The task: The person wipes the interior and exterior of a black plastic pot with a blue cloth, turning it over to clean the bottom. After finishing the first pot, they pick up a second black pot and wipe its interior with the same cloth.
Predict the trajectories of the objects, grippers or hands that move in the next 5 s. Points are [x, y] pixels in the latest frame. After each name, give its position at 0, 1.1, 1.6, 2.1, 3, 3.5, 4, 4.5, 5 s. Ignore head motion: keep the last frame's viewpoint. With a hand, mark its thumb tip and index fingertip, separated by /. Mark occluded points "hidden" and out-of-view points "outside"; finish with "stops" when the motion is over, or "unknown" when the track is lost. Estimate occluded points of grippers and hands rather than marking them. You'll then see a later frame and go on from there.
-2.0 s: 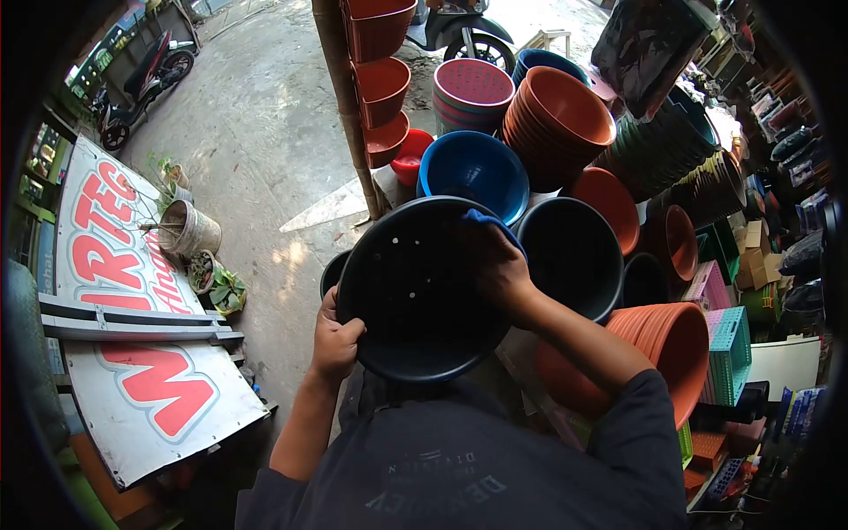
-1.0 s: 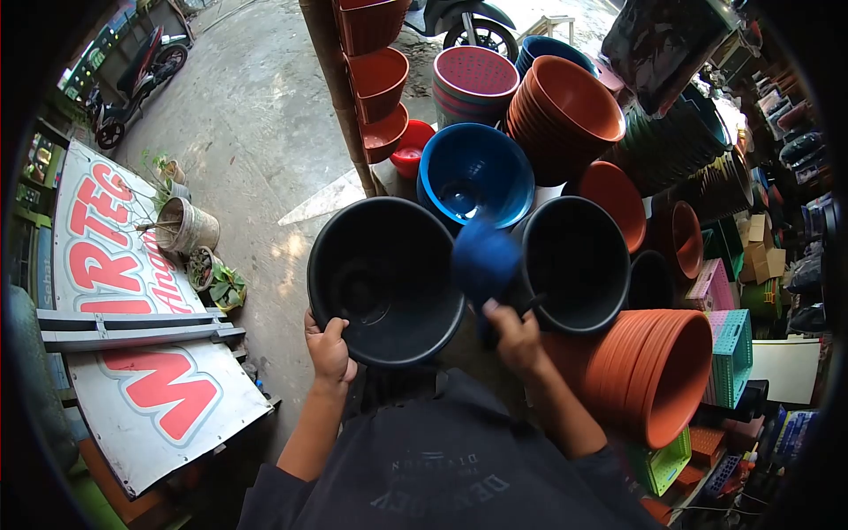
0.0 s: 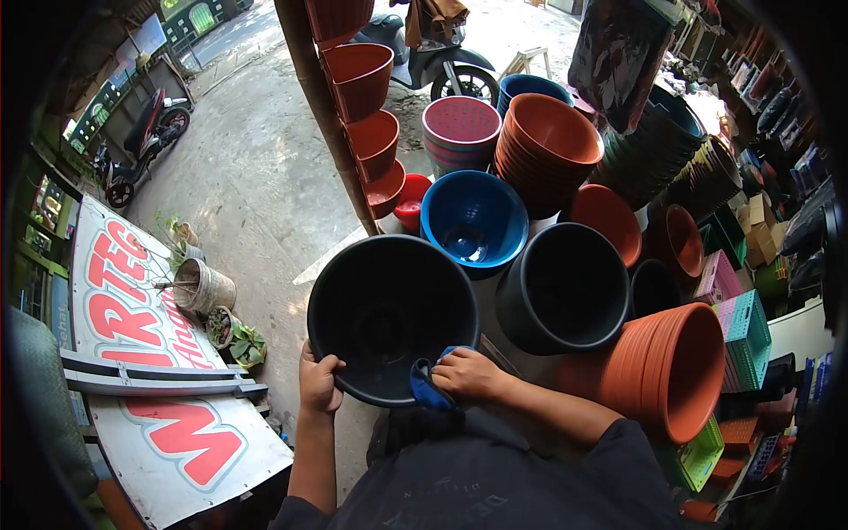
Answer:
black plastic pot: [394, 321] [415, 340] [406, 345] [405, 344] [445, 334] [457, 354] [447, 263] [489, 336] [456, 291]
blue cloth: [429, 382] [453, 396] [442, 402] [447, 385] [437, 378] [475, 266] [527, 316] [495, 251] [550, 290]
left hand: [338, 361]/[327, 336] [383, 398]/[371, 367] [374, 402]/[369, 375] [400, 415]/[404, 400] [380, 351]/[411, 347] [363, 354]/[394, 352] [342, 291]/[393, 269] [428, 336]/[436, 325] [382, 311]/[415, 304]
right hand: [444, 385]/[438, 380] [461, 398]/[457, 395] [452, 403]/[449, 401] [458, 386]/[450, 381] [435, 411]/[415, 379] [481, 296]/[472, 301] [486, 346]/[495, 313] [483, 296]/[476, 262] [531, 306]/[522, 286]

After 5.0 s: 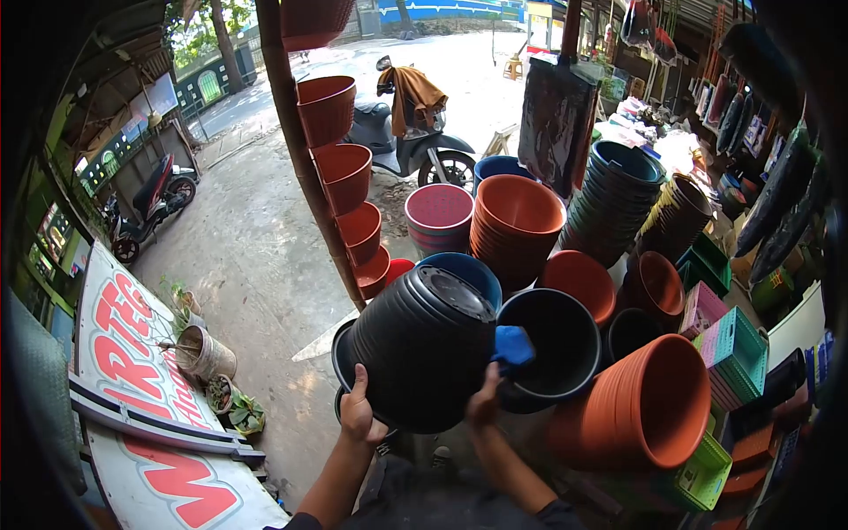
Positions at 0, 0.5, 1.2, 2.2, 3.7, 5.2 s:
black plastic pot: [421, 350] [427, 385] [406, 369] [414, 357] [542, 352] [539, 353]
blue cloth: [510, 347] [471, 311] [502, 381] [462, 408] [547, 402] [557, 399]
left hand: [361, 366]/[389, 362] [374, 390]/[385, 383] [352, 370]/[372, 365] [370, 390]/[354, 375] [509, 315]/[512, 292] [506, 322]/[510, 300]
right hand: [493, 362]/[486, 346] [483, 325]/[477, 338] [517, 399]/[506, 380] [465, 389]/[498, 346] [560, 389]/[596, 386] [569, 381]/[604, 375]

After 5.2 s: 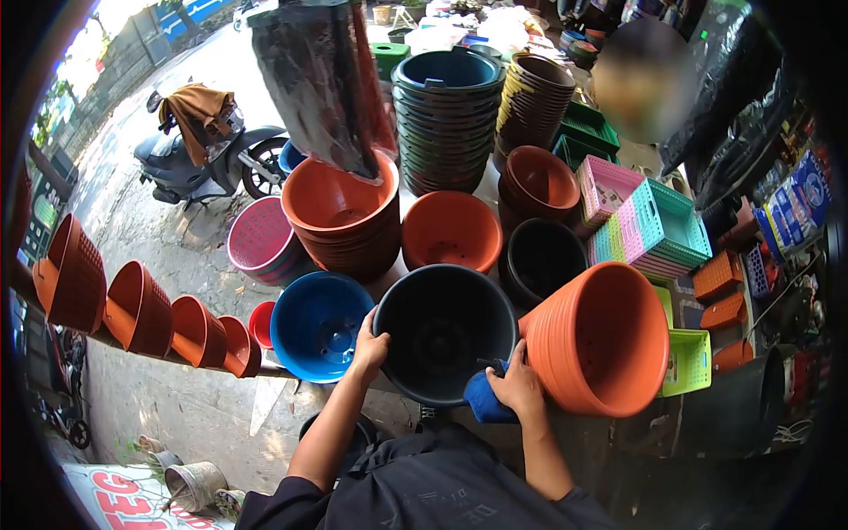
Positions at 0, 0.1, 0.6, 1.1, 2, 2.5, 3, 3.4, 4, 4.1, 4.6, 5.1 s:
blue cloth: [488, 395] [482, 401] [347, 458] [346, 438] [352, 437] [335, 445] hidden hidden hidden hidden hidden hidden
black plastic pot: [338, 443] [338, 443] [338, 443] [338, 443] [334, 449] [313, 464] [272, 466] [236, 465] [233, 463] [227, 467] [227, 463] [252, 463]
left hand: [387, 339]/[379, 308] [384, 336]/[375, 313] [335, 438]/[336, 431] [322, 480]/[318, 477] [321, 473]/[320, 472] [296, 494]/[280, 473] [263, 510]/[241, 490] [236, 511]/[215, 495] [232, 510]/[211, 492] [230, 511]/[211, 496] [228, 510]/[206, 492] [251, 507]/[236, 499]
right hand: [489, 372]/[526, 340] [480, 380]/[514, 347] [355, 456]/[335, 446] [353, 437]/[348, 426] [352, 431]/[354, 422] [333, 449]/[338, 437] [280, 457]/[281, 450] [293, 460]/[287, 451] [274, 463]/[265, 452] [288, 450]/[277, 436] [266, 481]/[271, 476] [222, 408]/[207, 412]

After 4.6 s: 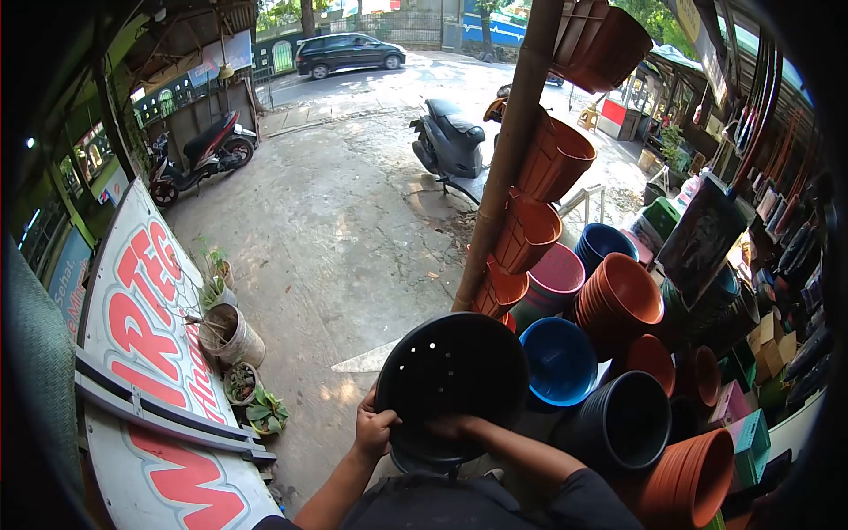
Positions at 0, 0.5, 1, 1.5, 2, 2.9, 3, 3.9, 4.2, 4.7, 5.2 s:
blue cloth: hidden hidden hidden hidden [428, 389] [408, 435] [408, 434] [468, 439] [455, 433] [479, 419] [501, 399]
black plastic pot: [452, 387] [461, 404] [430, 392] [432, 403] [459, 406] [448, 387] [448, 387] [421, 392] [440, 370] [433, 380] [437, 392]
left hand: [396, 420]/[400, 389] [409, 434]/[409, 418] [377, 411]/[382, 394] [385, 415]/[393, 386] [399, 405]/[413, 403] [401, 411]/[400, 395] [401, 412]/[400, 399] [370, 418]/[363, 374] [409, 425]/[387, 392] [432, 455]/[433, 423] [406, 435]/[406, 428]
right hand: [425, 425]/[421, 424] [480, 347]/[460, 338] [448, 429]/[452, 422] [471, 409]/[465, 395] [423, 403]/[414, 409] [412, 467]/[413, 430] [413, 463]/[411, 428] [457, 452]/[448, 442] [450, 444]/[442, 432] [477, 435]/[467, 427] [489, 413]/[484, 379]

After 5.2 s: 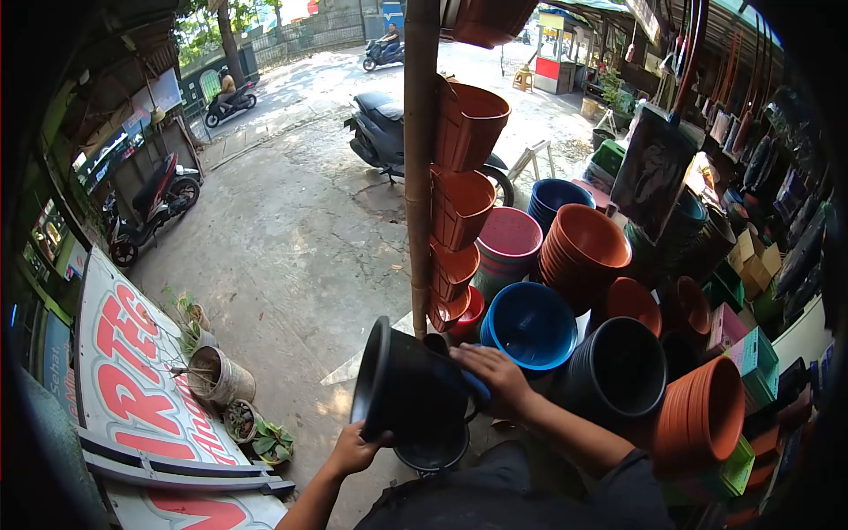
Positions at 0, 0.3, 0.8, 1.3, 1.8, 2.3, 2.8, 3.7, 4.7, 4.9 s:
blue cloth: [469, 380] [400, 429] [445, 344] [413, 393] [457, 333] [464, 376] [508, 347] [604, 421] [653, 420] [646, 426]
black plastic pot: [408, 386] [409, 388] [419, 408] [390, 355] [436, 410] [423, 390] [435, 406] [516, 394] [623, 361] [616, 369]
left hand: [388, 435]/[389, 428] [339, 414]/[377, 420] [334, 430]/[369, 427] [325, 387]/[363, 364] [377, 420]/[389, 407] [403, 404]/[418, 398] [383, 415]/[398, 407] [486, 426]/[485, 420] [605, 393]/[614, 392] [600, 407]/[607, 398]
right hand: [462, 397]/[446, 364] [402, 462]/[375, 441] [449, 357]/[439, 363] [407, 423]/[416, 386] [472, 345]/[461, 356] [451, 399]/[466, 363] [513, 369]/[504, 370] [604, 418]/[634, 365] [653, 428]/[672, 396] [646, 434]/[663, 403]

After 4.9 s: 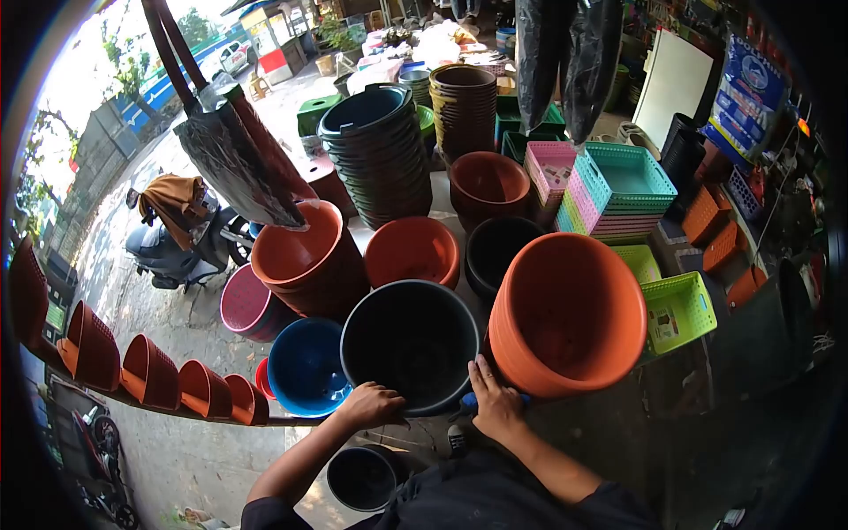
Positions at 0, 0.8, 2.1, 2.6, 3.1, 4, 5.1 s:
blue cloth: [472, 401] [436, 425] [318, 478] [312, 464] [318, 452] [306, 474] [312, 480]
left hand: [399, 419]/[402, 403] [421, 443]/[399, 418] [320, 495]/[317, 493] [329, 495]/[304, 472] [328, 487]/[316, 468] [264, 490]/[266, 482] [266, 496]/[281, 500]
right hand: [483, 406]/[474, 364] [444, 420]/[444, 392] [323, 472]/[317, 466] [313, 463]/[310, 449] [325, 442]/[320, 433] [325, 434]/[319, 412] [335, 421]/[336, 417]

